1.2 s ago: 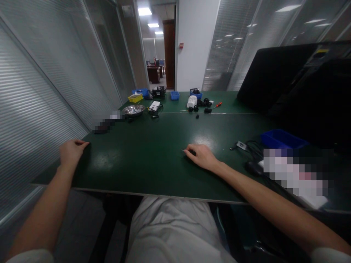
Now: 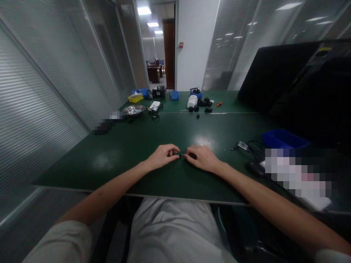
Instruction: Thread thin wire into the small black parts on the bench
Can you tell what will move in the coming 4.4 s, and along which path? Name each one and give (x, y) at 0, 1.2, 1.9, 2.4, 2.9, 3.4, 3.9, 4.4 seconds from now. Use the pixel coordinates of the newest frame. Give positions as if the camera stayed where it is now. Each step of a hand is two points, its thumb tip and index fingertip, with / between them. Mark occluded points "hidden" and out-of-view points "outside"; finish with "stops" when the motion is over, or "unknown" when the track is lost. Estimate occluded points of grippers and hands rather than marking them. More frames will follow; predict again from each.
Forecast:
small black part: (179, 154) (180, 156) (180, 155) (178, 156) (180, 156) (172, 155) (91, 141) (91, 141)
left hand: (180, 158)/(180, 152) (180, 158)/(181, 156) (180, 158)/(182, 156) (176, 153)/(176, 153) (179, 158)/(182, 153) (169, 156)/(174, 154) (92, 142)/(89, 139) (90, 141)/(90, 139)

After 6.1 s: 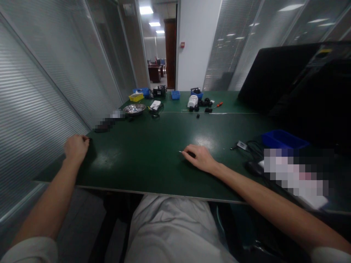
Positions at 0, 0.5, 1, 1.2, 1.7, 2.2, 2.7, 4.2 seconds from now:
small black part: (89, 138) (103, 137) (179, 156) stops
left hand: (91, 139)/(87, 140) (104, 138)/(103, 138) (178, 159)/(176, 158) (178, 159)/(175, 157) (178, 158)/(178, 155) (178, 158)/(179, 156) (178, 156)/(178, 155) (176, 151)/(177, 152)

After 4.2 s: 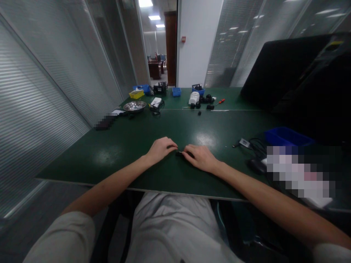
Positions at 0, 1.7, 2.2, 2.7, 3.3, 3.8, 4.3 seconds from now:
small black part: (179, 153) (92, 138) (92, 137) (92, 137) hidden hidden hidden
left hand: (177, 149)/(178, 149) (90, 139)/(87, 137) (90, 138)/(87, 137) (90, 138)/(89, 137) (90, 138)/(90, 136) (89, 138)/(88, 137) (91, 138)/(87, 138)

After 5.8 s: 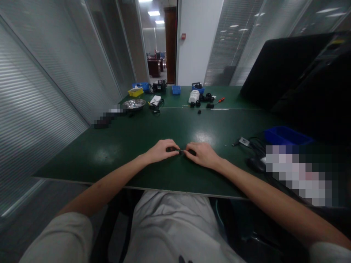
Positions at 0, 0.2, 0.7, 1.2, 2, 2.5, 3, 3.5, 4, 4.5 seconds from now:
small black part: (181, 152) (181, 152) (181, 152) (181, 151) (180, 151) (180, 152) (178, 153) (176, 150) (152, 138) (88, 138)
left hand: (179, 154)/(181, 151) (179, 154)/(181, 151) (179, 153)/(180, 151) (179, 152)/(181, 150) (180, 152)/(182, 151) (180, 153)/(181, 152) (176, 147)/(178, 144) (177, 153)/(179, 151) (149, 141)/(153, 136) (87, 140)/(86, 139)

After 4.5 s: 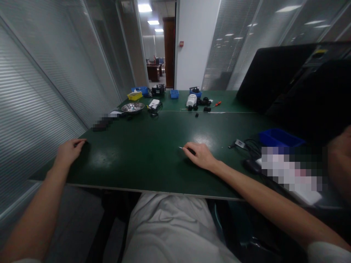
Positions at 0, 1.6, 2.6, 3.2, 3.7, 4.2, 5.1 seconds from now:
small black part: hidden hidden hidden hidden (83, 143) (112, 146) (177, 153)

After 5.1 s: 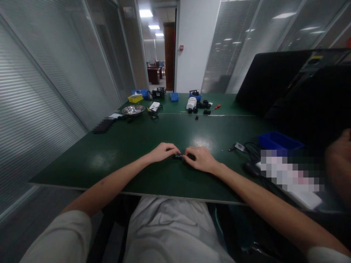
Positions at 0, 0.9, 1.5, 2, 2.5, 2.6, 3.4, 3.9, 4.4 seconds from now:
left hand: (179, 152)/(181, 155) (179, 160)/(182, 157) (179, 158)/(181, 155) (179, 158)/(181, 155) (180, 158)/(181, 155) (180, 158)/(181, 156) (178, 153)/(178, 151) (175, 150)/(178, 150) (179, 156)/(179, 153)

